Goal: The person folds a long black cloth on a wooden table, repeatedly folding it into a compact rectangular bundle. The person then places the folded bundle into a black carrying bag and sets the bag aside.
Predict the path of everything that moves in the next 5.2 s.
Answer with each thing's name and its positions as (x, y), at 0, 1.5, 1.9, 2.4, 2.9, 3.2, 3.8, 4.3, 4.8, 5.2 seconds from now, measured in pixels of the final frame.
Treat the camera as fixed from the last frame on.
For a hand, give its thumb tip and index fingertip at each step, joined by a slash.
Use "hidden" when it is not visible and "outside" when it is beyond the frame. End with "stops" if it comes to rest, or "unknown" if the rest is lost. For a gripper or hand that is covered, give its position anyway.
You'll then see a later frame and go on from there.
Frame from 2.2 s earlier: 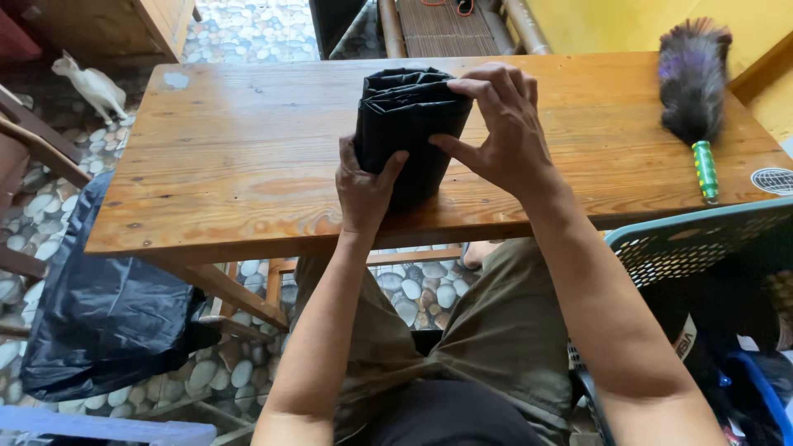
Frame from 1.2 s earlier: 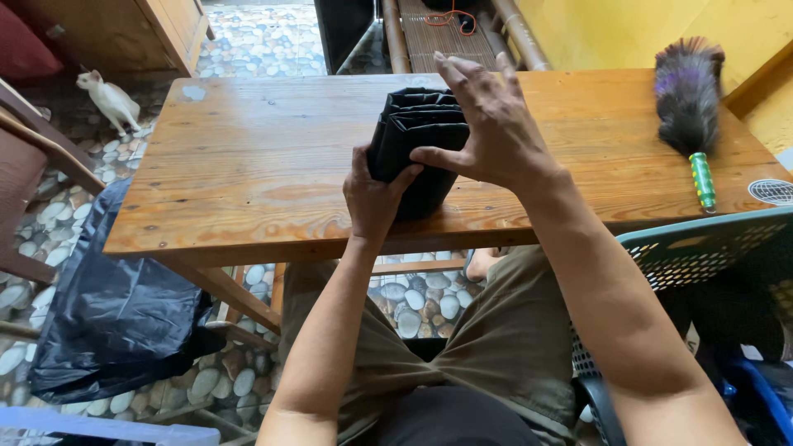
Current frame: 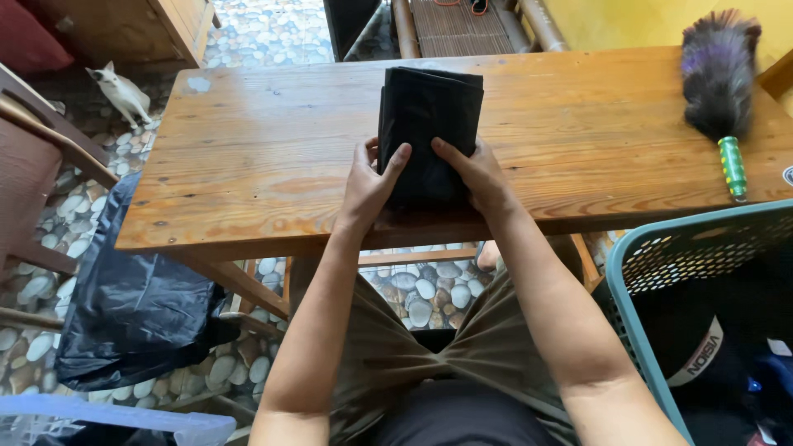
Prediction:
folded black cloth bundle: (429, 134) (434, 127) (426, 135) (421, 136) (380, 115) (383, 115) (386, 117) (402, 125) (434, 138) (433, 138)
left hand: (413, 147)/(384, 140) (399, 104)/(391, 124) (391, 121)/(385, 147) (400, 118)/(388, 144) (341, 102)/(364, 137) (342, 101)/(362, 133) (351, 108)/(361, 136) (386, 125)/(371, 132) (425, 147)/(386, 135) (418, 147)/(393, 138)
right hand: (425, 138)/(438, 135) (415, 146)/(440, 128) (413, 165)/(438, 135) (409, 163)/(433, 136) (404, 173)/(419, 145) (407, 172)/(417, 160) (413, 157)/(420, 155) (417, 162)/(427, 135) (447, 129)/(463, 113) (436, 126)/(482, 38)

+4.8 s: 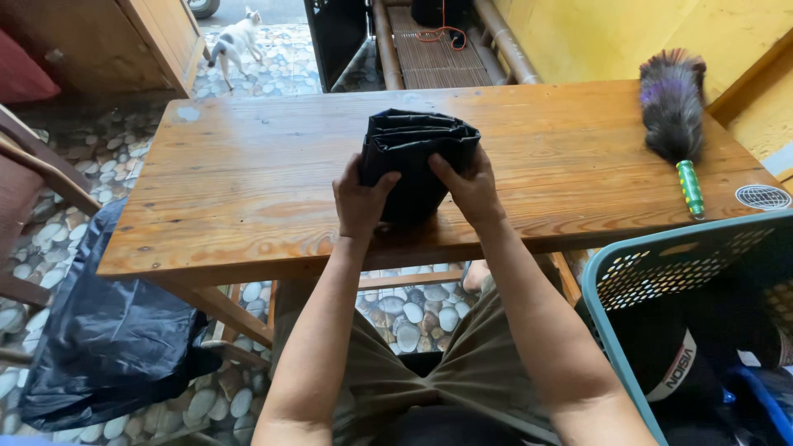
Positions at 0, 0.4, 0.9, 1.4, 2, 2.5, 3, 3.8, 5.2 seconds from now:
folded black cloth bundle: (416, 164) (415, 164) (412, 184) (414, 185) (417, 185) (416, 165) (414, 176) (403, 200) hidden
left hand: (408, 172)/(371, 161) (401, 172)/(378, 165) (409, 179)/(378, 174) (417, 180)/(384, 176) (418, 183)/(384, 180) (378, 171)/(366, 146) (366, 146)/(360, 162) (364, 163)/(368, 172) outside
right hand: (427, 156)/(442, 141) (416, 153)/(455, 75) (366, 159)/(407, 135) (374, 141)/(408, 137) (381, 137)/(419, 147) (469, 85)/(483, 139) (469, 118)/(455, 158) (373, 171)/(395, 168) unknown

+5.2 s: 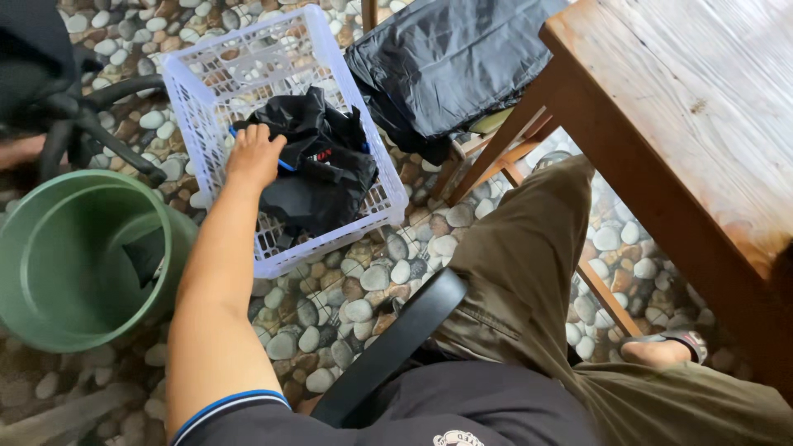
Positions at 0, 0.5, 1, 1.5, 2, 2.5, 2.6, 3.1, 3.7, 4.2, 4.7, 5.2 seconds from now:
black VISION pouch with blue zipper: (287, 139) (271, 118) (523, 57) outside outside outside outside outside outside outside outside outside
left hand: (273, 162)/(278, 141) (239, 77)/(249, 64) outside outside (736, 154)/(768, 71) outside outside outside outside outside outside outside

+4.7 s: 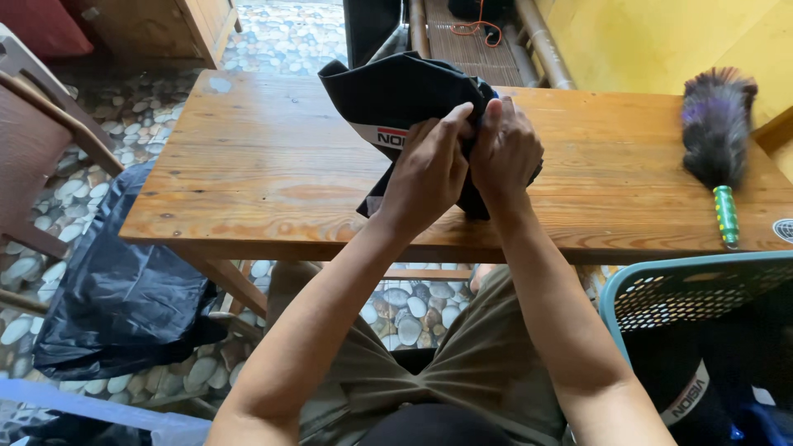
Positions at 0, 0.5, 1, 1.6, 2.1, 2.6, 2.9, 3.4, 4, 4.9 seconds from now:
folded black cloth bundle: (473, 183) (470, 183) (452, 191) hidden hidden hidden hidden hidden hidden hidden
black VISION pouch with blue zipper: (403, 105) (446, 95) (459, 115) (468, 141) (464, 142) (425, 115) (428, 123) (459, 164) (448, 166) (440, 164)
left hand: (457, 147)/(475, 101) (450, 145)/(384, 102) (452, 164)/(432, 135) (449, 198)/(424, 165) (452, 181)/(428, 162) (434, 139)/(430, 138) (436, 152)/(455, 167) (463, 126)/(458, 89) (460, 113)/(451, 107) (406, 114)/(413, 117)
right hand: (489, 105)/(492, 104) (533, 100)/(525, 107) (526, 128)/(510, 119) (484, 191)/(497, 132) (468, 188)/(479, 160) (455, 141)/(471, 130) (459, 127)/(474, 114) (476, 141)/(473, 133) (421, 123)/(436, 81) (465, 96)/(471, 104)

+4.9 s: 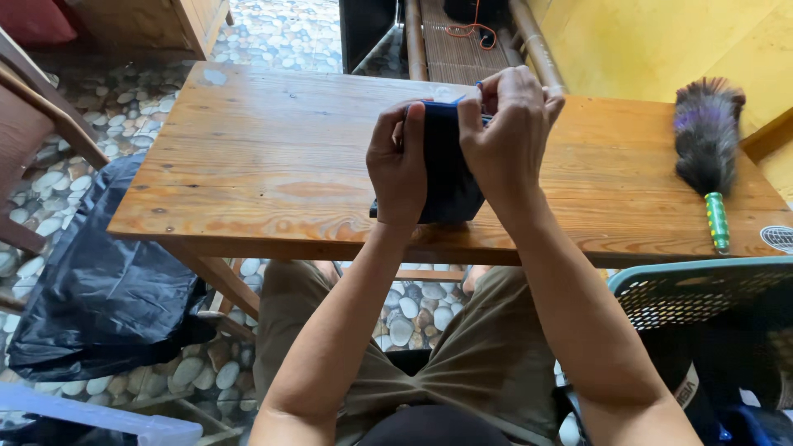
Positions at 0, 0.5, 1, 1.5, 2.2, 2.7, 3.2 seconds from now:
black VISION pouch with blue zipper: (446, 164) (442, 158) (474, 157) (468, 170) (514, 172) outside (784, 382)
left hand: (415, 112)/(422, 115) (382, 109)/(389, 116) (470, 97)/(442, 63) (464, 159)/(448, 134) (495, 155)/(463, 144) (763, 324)/(719, 319) (760, 381)/(757, 367)
right hand: (475, 95)/(481, 103) (544, 88)/(545, 101) (478, 125)/(499, 129) (479, 156)/(489, 137) (550, 153)/(570, 144) outside (741, 373)/outside

